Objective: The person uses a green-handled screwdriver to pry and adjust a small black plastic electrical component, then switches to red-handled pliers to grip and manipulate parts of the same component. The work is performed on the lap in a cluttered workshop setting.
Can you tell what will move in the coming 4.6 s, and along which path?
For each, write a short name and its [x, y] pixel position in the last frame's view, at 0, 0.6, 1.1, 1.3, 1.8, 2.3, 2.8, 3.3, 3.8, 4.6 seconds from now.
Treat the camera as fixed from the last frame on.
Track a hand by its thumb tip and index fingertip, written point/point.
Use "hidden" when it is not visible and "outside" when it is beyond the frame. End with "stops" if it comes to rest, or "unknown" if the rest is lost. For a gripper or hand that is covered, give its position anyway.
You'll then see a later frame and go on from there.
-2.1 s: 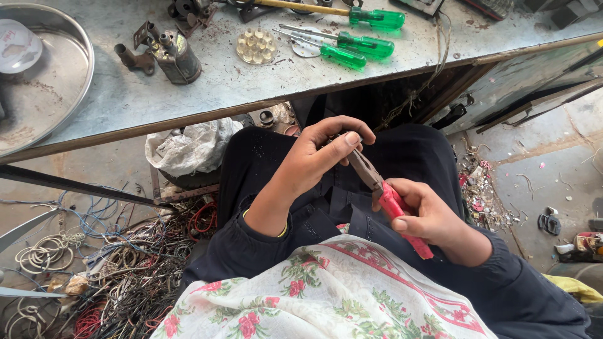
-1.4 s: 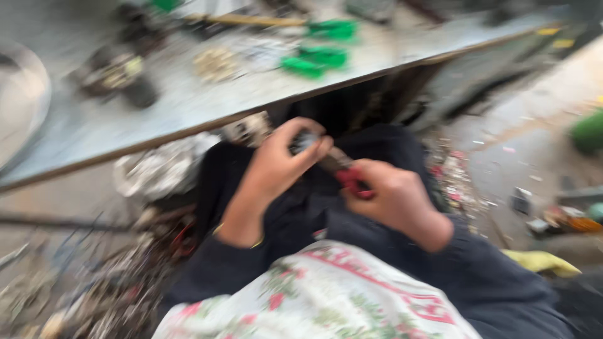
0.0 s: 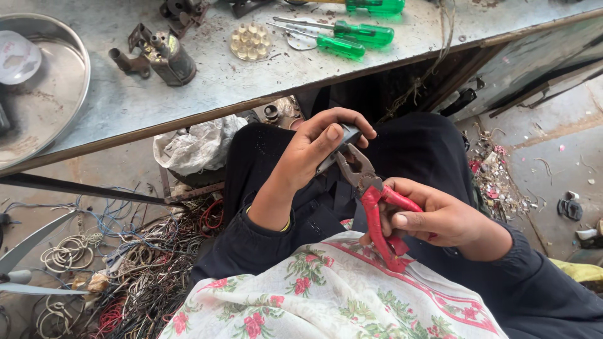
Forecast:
red-handled pliers: [372, 194] [378, 191] [374, 198] [378, 198] [387, 199] [389, 188] [400, 176] [373, 179] [343, 189] [368, 187]
round black ribbed plastic component: [339, 145] [346, 146] [342, 148] [343, 148] [339, 145] [335, 140] [343, 154] [335, 152] [325, 136] [311, 144]
left hand: [334, 130]/[364, 125] [344, 139]/[370, 134] [337, 132]/[369, 132] [339, 133]/[369, 134] [357, 141]/[370, 138] [358, 134]/[364, 128] [356, 206]/[372, 118] [339, 217]/[355, 119] [336, 170]/[323, 98] [319, 187]/[324, 110]
right hand: [399, 216]/[373, 197] [438, 227]/[376, 198] [411, 251]/[365, 204] [411, 244]/[370, 208] [425, 216]/[362, 208] [380, 209]/[376, 183] [394, 196]/[387, 167] [370, 205]/[359, 174] [353, 217]/[337, 189] [374, 220]/[347, 198]

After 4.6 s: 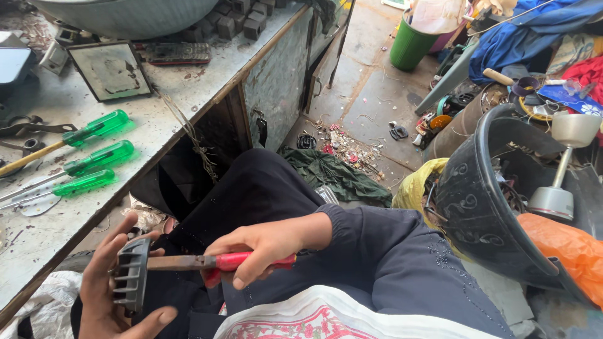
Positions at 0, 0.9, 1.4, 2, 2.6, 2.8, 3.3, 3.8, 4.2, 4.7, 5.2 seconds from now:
red-handled pliers: [219, 263] [215, 260] [206, 263] [219, 297] [212, 252] [213, 246] [243, 228] [246, 228] [229, 242] [222, 249] [220, 243]
round black ribbed plastic component: [133, 275] [121, 299] [126, 286] [134, 295] [170, 280] [170, 271] [157, 259] [172, 259] [150, 265] [144, 267] [135, 272]
left hand: [173, 303]/[124, 235] [155, 313]/[126, 246] [155, 279]/[128, 258] [169, 306]/[140, 255] [210, 310]/[125, 228] [212, 280]/[133, 234] [182, 278]/[144, 227] [160, 246]/[171, 224] [166, 245]/[162, 238] [167, 250]/[161, 247] [146, 256]/[145, 254]
right hand: [239, 288]/[211, 285] [232, 283]/[208, 287] [230, 278]/[202, 258] [246, 316]/[217, 318] [233, 277]/[204, 257] [232, 274]/[200, 254] [253, 257]/[226, 237] [263, 256]/[237, 241] [244, 270]/[214, 258] [236, 264]/[209, 255] [223, 264]/[205, 259]

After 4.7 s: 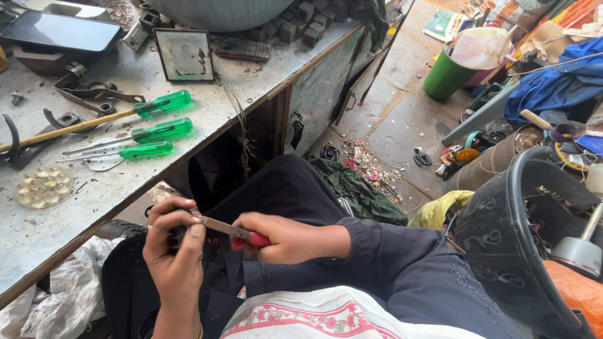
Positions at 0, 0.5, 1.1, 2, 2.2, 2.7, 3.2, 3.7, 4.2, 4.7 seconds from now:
red-handled pliers: [248, 236] [247, 230] [268, 231] [268, 178] [275, 242] [272, 237] [276, 200] [467, 107] [330, 155] [311, 164]
round black ribbed plastic component: [179, 237] [172, 240] [236, 241] [180, 217] [179, 216] [178, 213] [170, 215] [177, 224] [184, 225] [186, 226]
left hand: [201, 226]/[197, 222] [184, 227]/[183, 225] [241, 219]/[247, 211] [146, 198]/[172, 182] [151, 204]/[167, 189] [152, 201]/[168, 186] [143, 204]/[162, 186] [149, 205]/[177, 193] [163, 202]/[182, 195] [168, 205]/[187, 196]
right hand: [258, 254]/[234, 240] [247, 251]/[231, 242] [260, 231]/[249, 213] [246, 174]/[248, 175] [252, 240]/[247, 237] [268, 252]/[255, 234] [281, 207]/[275, 208] [491, 94]/[480, 76] [335, 165]/[320, 157] [317, 174]/[302, 168]

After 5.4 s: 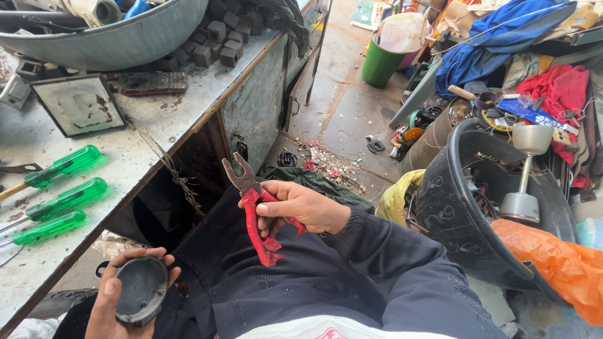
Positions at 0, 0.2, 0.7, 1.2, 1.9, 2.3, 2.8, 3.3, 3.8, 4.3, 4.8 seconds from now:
red-handled pliers: [253, 198] [252, 197] [252, 198] [251, 198] [250, 201] [249, 203] [245, 212] [241, 221] [248, 274] [253, 281] [263, 311]
round black ribbed plastic component: [141, 288] [142, 289] [143, 287] [143, 286] [143, 286] [145, 286] [147, 285] [148, 284] [159, 277] [163, 269] [167, 243]
left hand: [112, 273]/[138, 253] [111, 273]/[141, 253] [114, 273]/[141, 251] [111, 274]/[142, 250] [113, 273]/[143, 249] [114, 273]/[144, 249] [119, 271]/[146, 249] [118, 273]/[147, 248] [128, 270]/[154, 238] [140, 261]/[163, 232] [136, 238]/[166, 206]

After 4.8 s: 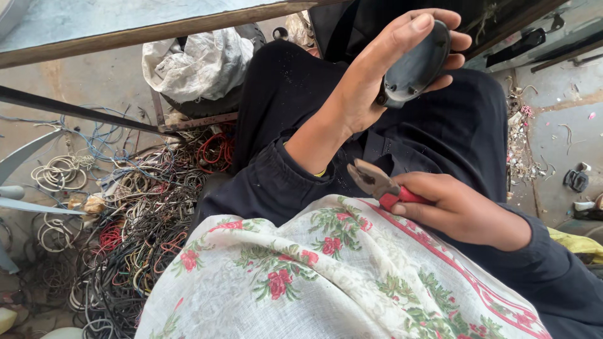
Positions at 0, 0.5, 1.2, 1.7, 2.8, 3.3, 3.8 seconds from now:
red-handled pliers: [393, 195] [403, 183] [379, 162] [348, 174] [351, 182] [370, 158] [345, 159]
round black ribbed plastic component: [416, 62] [413, 55] [393, 77] [346, 97] [347, 106] [347, 87] [341, 66]
left hand: [415, 27]/[450, 24] [400, 7]/[450, 13] [368, 44]/[422, 49] [299, 87]/[362, 82] [320, 107]/[357, 87] [363, 94]/[375, 64] [352, 59]/[363, 41]
right hand: [397, 211]/[386, 195] [402, 195]/[392, 180] [386, 175]/[359, 173] [359, 185]/[326, 179] [345, 191]/[332, 214] [357, 167]/[341, 177] [341, 184]/[322, 168]

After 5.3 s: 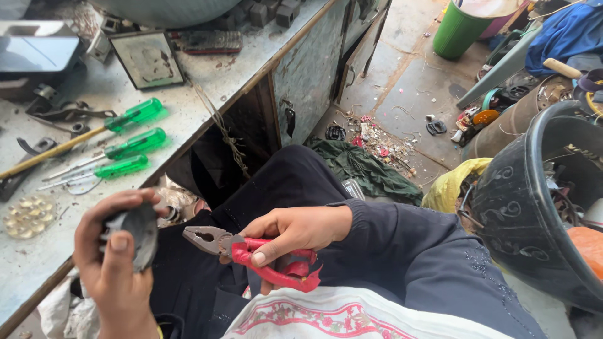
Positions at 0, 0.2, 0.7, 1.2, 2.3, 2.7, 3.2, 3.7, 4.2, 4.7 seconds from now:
red-handled pliers: [241, 250] [244, 251] [272, 254] [275, 269] [279, 287] [284, 282] [291, 289] [257, 306] [257, 317] [253, 316]
round black ribbed plastic component: [133, 237] [155, 233] [179, 219] [184, 233] [179, 267] [180, 257] [179, 259] [165, 288] [169, 301] [164, 308]
left hand: [122, 228]/[139, 203] [125, 234]/[156, 205] [124, 217]/[182, 186] [123, 253]/[205, 197] [147, 326]/[220, 229] [153, 299]/[213, 213] [140, 301]/[220, 218] outside/[204, 245] outside/[200, 269] outside/[194, 273]
right hand: [255, 262]/[228, 261] [255, 264]/[234, 263] [278, 261]/[265, 268] [278, 271]/[257, 282] [284, 278]/[269, 305] [286, 269]/[263, 301] [291, 275]/[266, 309] [260, 298]/[247, 327] [268, 311]/outside [255, 324]/outside

